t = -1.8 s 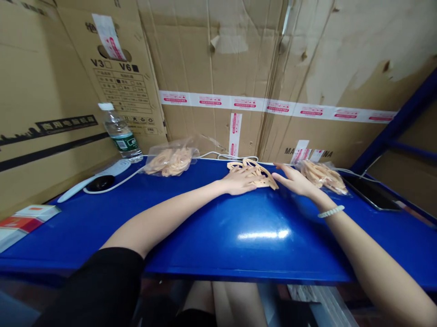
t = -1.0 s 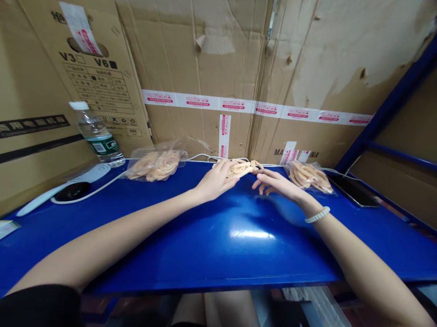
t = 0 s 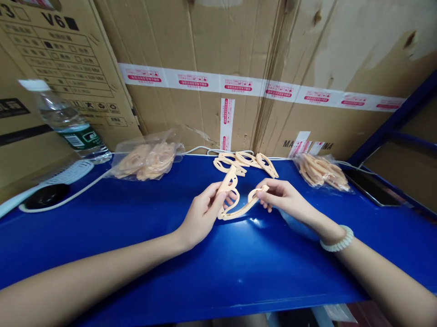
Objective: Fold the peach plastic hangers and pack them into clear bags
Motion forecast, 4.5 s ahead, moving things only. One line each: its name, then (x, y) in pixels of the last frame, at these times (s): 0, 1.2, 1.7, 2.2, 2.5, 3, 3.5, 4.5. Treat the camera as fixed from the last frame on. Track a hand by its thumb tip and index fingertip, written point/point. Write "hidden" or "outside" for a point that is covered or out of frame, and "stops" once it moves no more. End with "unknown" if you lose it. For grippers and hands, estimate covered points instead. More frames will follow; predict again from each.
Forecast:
peach plastic folding hanger: (234, 196) (237, 218) (231, 239) (231, 243) (230, 242) (224, 229) (215, 215) (223, 214)
peach hanger arm with clip: hidden hidden hidden hidden hidden hidden (305, 158) (270, 190)
left hand: (227, 190)/(234, 189) (243, 208)/(244, 207) (242, 214)/(243, 226) (244, 215)/(241, 230) (244, 214)/(240, 230) (250, 210)/(245, 225) (235, 192)/(240, 198) (229, 187)/(238, 183)
right hand: (254, 195)/(255, 197) (254, 203)/(255, 201) (251, 211)/(248, 216) (257, 218)/(249, 224) (258, 219)/(254, 228) (257, 208)/(247, 213) (280, 172)/(281, 161) (246, 227)/(235, 218)

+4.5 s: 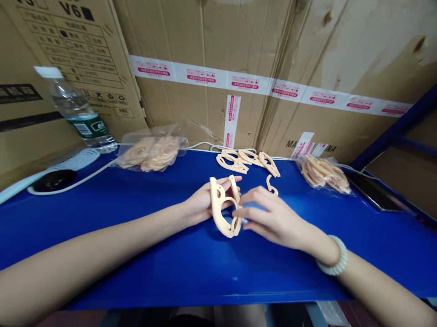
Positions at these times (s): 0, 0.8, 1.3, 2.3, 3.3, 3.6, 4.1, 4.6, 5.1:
peach plastic folding hanger: (225, 207) (233, 196) (228, 192) (221, 190) (223, 190) (237, 193) (233, 190) (231, 205) (230, 209)
curved peach hanger bar: hidden hidden hidden (256, 178) (263, 187) (261, 179) stops
peach hanger arm with clip: hidden hidden hidden hidden hidden hidden hidden (267, 217) (262, 206)
left hand: (231, 182)/(240, 178) (237, 187)/(236, 191) (235, 184)/(232, 195) (225, 179)/(223, 189) (229, 189)/(228, 185) (236, 195)/(243, 187) (230, 192)/(238, 185) (238, 203)/(240, 202) (240, 205)/(233, 212)
right hand: (247, 219)/(236, 210) (243, 208)/(245, 209) (252, 201)/(251, 209) (260, 196)/(255, 201) (264, 199)/(256, 195) (249, 221)/(236, 196) (261, 188)/(260, 184) (246, 202)/(243, 213) (248, 206)/(257, 221)

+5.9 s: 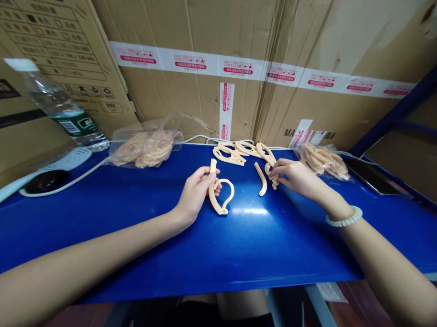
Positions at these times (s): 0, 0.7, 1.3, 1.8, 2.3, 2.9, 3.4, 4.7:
peach plastic folding hanger: (216, 192) (223, 190) (225, 189) (221, 194) (212, 183) (225, 182) (218, 180) (215, 175)
curved peach hanger bar: (262, 179) (262, 179) (262, 179) (262, 179) (262, 179) (262, 179) (262, 179) (254, 177)
peach hanger hook: hidden hidden hidden hidden (248, 197) (247, 180) stops
left hand: (219, 171)/(219, 173) (227, 172)/(223, 172) (241, 203)/(242, 198) (235, 202)/(235, 206) (233, 198)/(233, 207) (232, 197)/(234, 197) (229, 196)/(229, 191) (230, 197)/(230, 195)
right hand: (277, 177)/(268, 179) (239, 210)/(230, 199) (240, 210)/(244, 204) (239, 215)/(240, 206) (241, 209)/(241, 205) (248, 192)/(244, 189) (256, 185)/(252, 179) (261, 190)/(258, 185)

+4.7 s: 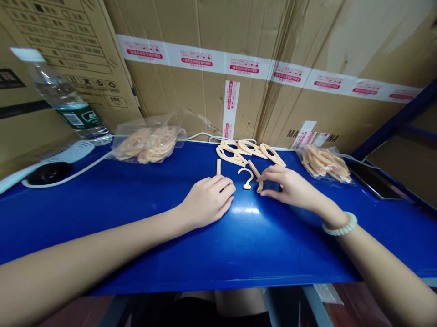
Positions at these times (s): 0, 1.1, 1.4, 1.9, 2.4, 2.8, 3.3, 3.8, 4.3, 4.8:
peach plastic folding hanger: (231, 155) (231, 155) (231, 155) (239, 157) (244, 157) (258, 165) (248, 192) (239, 187) (234, 182) (232, 180)
curved peach hanger bar: (257, 176) (266, 174) stops
left hand: (233, 195)/(232, 194) (224, 173)/(225, 171) (228, 163)/(235, 153) (230, 163)/(244, 156) (236, 163)/(247, 158) (250, 174)/(260, 159) (247, 195)/(249, 188) (232, 179)/(233, 182) (224, 171)/(224, 175) (221, 168)/(222, 175)
right hand: (263, 189)/(260, 184) (282, 162)/(282, 169) (287, 159)/(286, 165) (292, 157)/(292, 164) (292, 158)/(291, 166) (279, 162)/(272, 172) (256, 194)/(260, 196) (263, 187)/(265, 191) (265, 177)/(263, 181) (268, 174)/(266, 175)

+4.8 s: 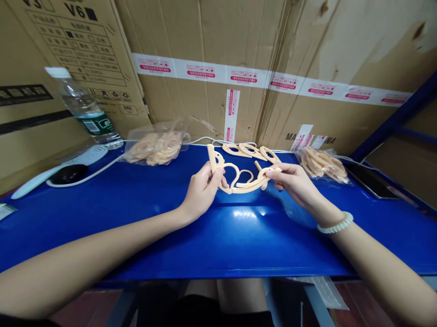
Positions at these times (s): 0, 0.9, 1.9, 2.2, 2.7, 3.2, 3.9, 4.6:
peach plastic folding hanger: (232, 179) (230, 217) (227, 224) (225, 213) (226, 207) (229, 205) (236, 187) (229, 187)
peach hanger arm with clip: hidden (267, 183) (280, 223) (324, 150) (280, 175) (275, 173) stops
left hand: (223, 168)/(223, 174) (250, 201)/(246, 204) (247, 202)/(241, 216) (248, 194)/(243, 207) (243, 186)/(243, 189) (240, 186)/(243, 185) (241, 185)/(241, 188) (231, 179)/(234, 193)
right hand: (265, 173)/(264, 174) (251, 197)/(251, 195) (256, 207)/(248, 213) (293, 157)/(287, 149) (281, 177)/(280, 167) (275, 169)/(269, 160) (242, 206)/(241, 207) (244, 199)/(249, 203)

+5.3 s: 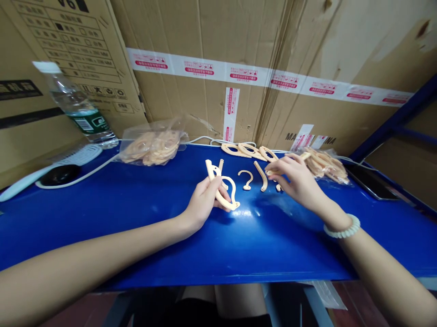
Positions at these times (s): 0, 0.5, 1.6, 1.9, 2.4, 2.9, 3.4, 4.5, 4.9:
peach plastic folding hanger: (223, 189) (223, 189) (224, 188) (224, 186) (234, 180) (235, 181) (231, 182) (229, 197) (229, 198)
curved peach hanger bar: (277, 169) (262, 176) stops
peach hanger arm with clip: hidden hidden hidden hidden hidden hidden hidden (260, 204) (254, 196)
left hand: (227, 174)/(224, 188) (227, 173)/(223, 187) (226, 176)/(226, 185) (227, 183)/(225, 183) (233, 183)/(239, 172) (232, 184)/(239, 176) (227, 179)/(234, 175) (237, 192)/(229, 196) (237, 194)/(229, 198)
right hand: (270, 174)/(265, 171) (259, 186)/(254, 190) (260, 189)/(260, 187) (259, 189)/(259, 186) (248, 213)/(237, 187) (256, 197)/(244, 177) (258, 181)/(256, 175) (247, 194)/(242, 201) (246, 197)/(250, 207)

